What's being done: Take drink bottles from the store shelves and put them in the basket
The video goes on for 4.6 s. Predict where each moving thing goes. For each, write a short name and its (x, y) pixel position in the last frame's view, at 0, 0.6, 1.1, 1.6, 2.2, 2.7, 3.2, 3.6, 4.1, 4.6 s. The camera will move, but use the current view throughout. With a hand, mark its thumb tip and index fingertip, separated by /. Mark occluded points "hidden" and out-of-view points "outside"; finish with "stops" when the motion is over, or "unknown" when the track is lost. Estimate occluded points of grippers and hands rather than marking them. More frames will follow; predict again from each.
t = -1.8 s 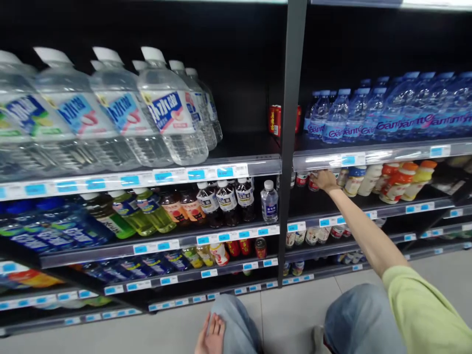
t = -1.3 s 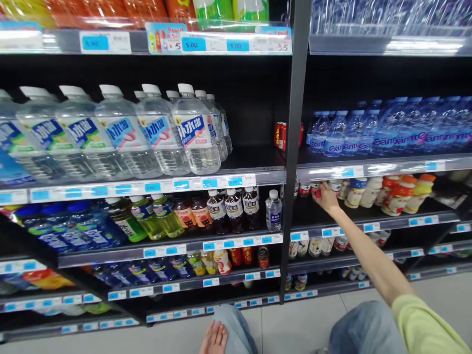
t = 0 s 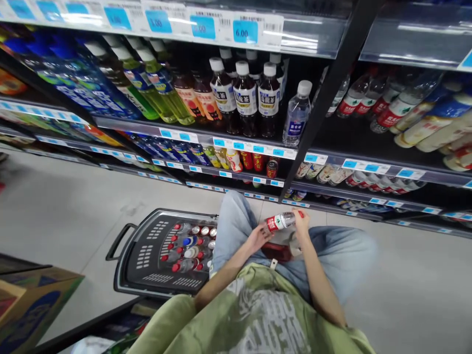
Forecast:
red-capped water bottle with red and white label: (282, 221) (283, 227) (284, 229) (284, 228) (284, 227) (284, 226) (281, 225) (281, 226) (283, 232) (273, 237)
left hand: (267, 224)/(269, 224) (270, 224)/(277, 234) (278, 237)/(279, 233) (277, 234)/(277, 229) (270, 224)/(279, 237) (276, 233)/(277, 226) unknown
right hand: (294, 206)/(295, 214) (290, 209)/(294, 216) (290, 211)/(291, 216) (294, 210)/(297, 219) (294, 210)/(296, 218) (295, 209)/(297, 217) (293, 211)/(295, 220) (291, 211)/(295, 220) (284, 218)/(287, 223) (269, 231)/(271, 225)

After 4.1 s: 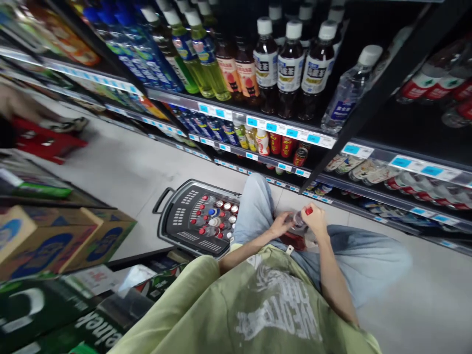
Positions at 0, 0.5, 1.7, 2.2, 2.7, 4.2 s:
red-capped water bottle with red and white label: (300, 220) (290, 223) (216, 224) (225, 221) (233, 223) hidden
left hand: (297, 221)/(295, 215) (288, 223)/(293, 215) (222, 215)/(216, 217) (229, 213)/(225, 215) (237, 219)/(236, 216) (251, 182)/(251, 182)
right hand: (304, 207)/(306, 212) (286, 217)/(288, 212) (293, 212)/(296, 214) (290, 213)/(294, 215) (290, 213)/(293, 216) (322, 186)/(319, 186)

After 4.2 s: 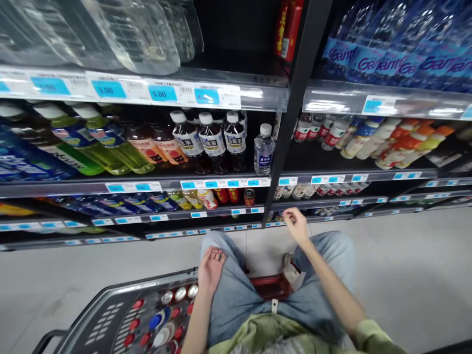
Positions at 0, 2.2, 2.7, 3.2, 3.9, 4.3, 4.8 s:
red-capped water bottle with red and white label: (335, 134) hidden (353, 142) (320, 191) (279, 253) (280, 249) (282, 249)
left hand: (212, 248)/(212, 247) (212, 248)/(212, 245) (214, 251)/(214, 249) (251, 260)/(250, 257) (275, 275)/(268, 256) (267, 261)/(271, 264) (266, 263)/(272, 277)

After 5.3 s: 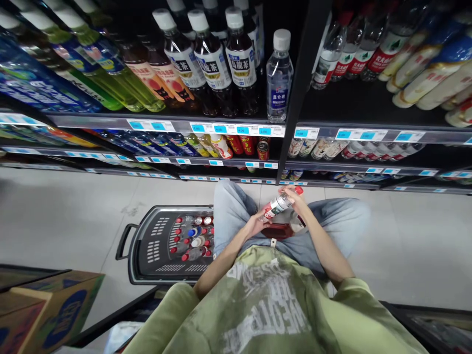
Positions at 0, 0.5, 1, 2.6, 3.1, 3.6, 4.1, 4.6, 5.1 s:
red-capped water bottle with red and white label: (280, 206) (273, 206) (273, 205) (276, 211) (279, 207) (277, 212) (274, 231) (240, 216) (174, 224)
left hand: (266, 210)/(271, 212) (258, 206)/(265, 213) (265, 212)/(275, 223) (278, 239)/(278, 231) (281, 231)/(279, 220) (281, 239)/(281, 234) (270, 210)/(267, 208) (225, 206)/(223, 210) (158, 217)/(156, 224)
right hand: (284, 191)/(286, 191) (275, 214)/(273, 192) (269, 208)/(273, 196) (273, 198)/(275, 192) (278, 189)/(281, 188) (272, 200)/(275, 192) (262, 228)/(261, 205) (268, 226)/(267, 219) (282, 211)/(279, 215)

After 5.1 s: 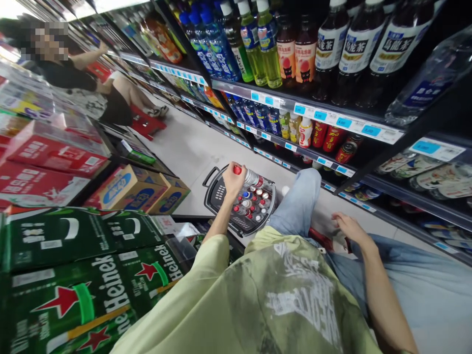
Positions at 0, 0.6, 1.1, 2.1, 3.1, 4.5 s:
red-capped water bottle with red and white label: (249, 177) (247, 200) (254, 203) (263, 198) hidden hidden
left hand: (243, 167)/(240, 170) (250, 194)/(248, 194) (257, 202)/(256, 199) (270, 191)/(269, 190) (271, 178)/(271, 183) (305, 186)/(301, 187)
right hand: (336, 217)/(330, 220) (335, 222)/(329, 220) (336, 223)/(331, 221) (337, 224)/(331, 222) (332, 218)/(328, 220) outside

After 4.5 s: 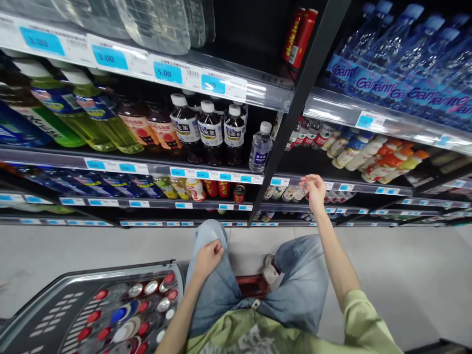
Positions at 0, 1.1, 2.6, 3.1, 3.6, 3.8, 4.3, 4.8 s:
white-labelled tea bottle: (269, 192) (270, 194) (251, 241) (247, 241) (251, 239) (250, 241) (251, 242) (250, 245)
left hand: (220, 249)/(216, 254) (221, 249)/(218, 254) (235, 257)/(229, 241) (222, 253)/(224, 251) (234, 256)/(228, 241) (239, 261)/(233, 242) (236, 265)/(236, 244) (238, 267)/(238, 244)
right hand: (306, 181)/(306, 180) (271, 188)/(271, 187) (266, 224)/(266, 230) (258, 224)/(265, 232) (262, 223)/(267, 228) (260, 223)/(266, 226) (258, 225)/(261, 227) (256, 232)/(262, 230)

